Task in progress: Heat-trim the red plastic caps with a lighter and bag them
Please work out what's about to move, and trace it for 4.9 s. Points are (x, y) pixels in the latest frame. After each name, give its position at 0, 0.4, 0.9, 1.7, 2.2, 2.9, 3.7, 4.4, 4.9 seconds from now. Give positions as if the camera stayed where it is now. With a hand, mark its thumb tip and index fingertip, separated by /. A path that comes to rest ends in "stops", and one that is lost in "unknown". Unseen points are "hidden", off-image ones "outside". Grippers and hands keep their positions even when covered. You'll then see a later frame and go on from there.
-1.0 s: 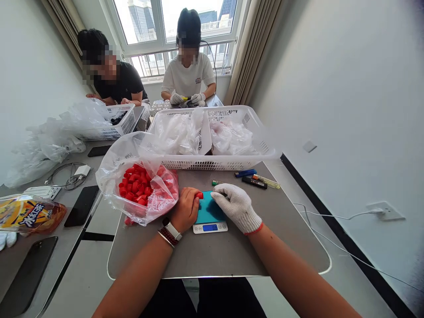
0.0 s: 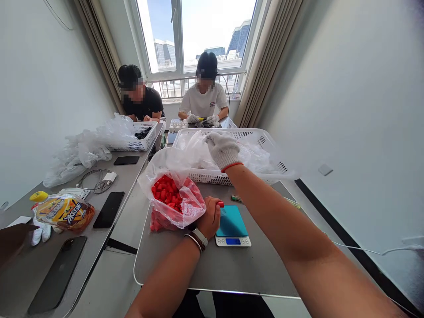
red plastic cap piece: (220, 204) (226, 214) (256, 221) (237, 225) (228, 221) (231, 226) (250, 255) (247, 243) hidden
small translucent plastic bag: (201, 143) (240, 155) (270, 217) (285, 246) (277, 244) (285, 249) (288, 250) (284, 269) (278, 265)
left hand: (218, 204)/(222, 205) (228, 219)/(228, 210) (260, 228)/(257, 213) (237, 230)/(242, 221) (226, 221)/(228, 221) (230, 228)/(235, 229) (251, 259)/(252, 258) (245, 247)/(247, 238) (273, 229)/(273, 224)
right hand: (202, 139)/(202, 141) (264, 148)/(258, 147) (303, 226)/(293, 224) (335, 255)/(332, 256) (325, 250)/(320, 254) (337, 260)/(329, 261) (342, 253)/(334, 255) (334, 278)/(331, 283) (294, 249)/(284, 252)

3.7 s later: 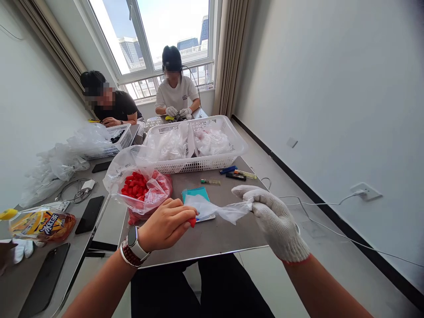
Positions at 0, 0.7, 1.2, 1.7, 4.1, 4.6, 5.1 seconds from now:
small translucent plastic bag: (217, 210) (215, 224) (199, 220) (202, 219) hidden hidden hidden
left hand: (190, 223)/(196, 223) (192, 216)/(195, 210) (187, 194)/(201, 192) (197, 229)/(187, 186) (180, 192)/(181, 182) (184, 192)/(185, 183) unknown
right hand: (251, 203)/(245, 206) (242, 221)/(237, 224) (214, 207)/(206, 211) (207, 207)/(201, 211) unknown

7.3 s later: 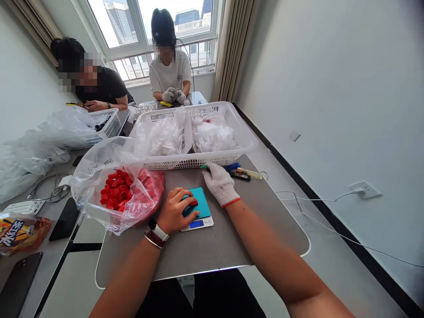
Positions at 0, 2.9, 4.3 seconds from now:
red plastic cap piece: (193, 202) (175, 189) (183, 190)
clear lighter with green top: (206, 167) (182, 164) (200, 178)
left hand: (197, 210)/(196, 204) (177, 192)/(179, 187) (184, 193)/(183, 190)
right hand: (204, 171)/(204, 167) (182, 171)/(180, 168) (194, 179)/(196, 176)

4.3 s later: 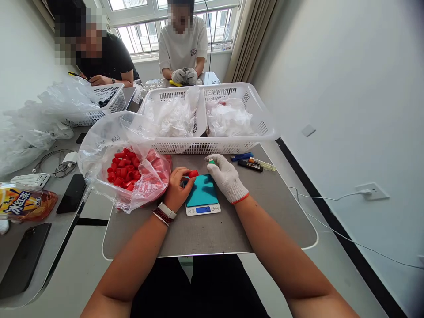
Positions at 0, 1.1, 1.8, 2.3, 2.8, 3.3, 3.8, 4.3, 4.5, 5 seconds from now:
clear lighter with green top: (212, 163) hidden (209, 174) (207, 175) (206, 175) stops

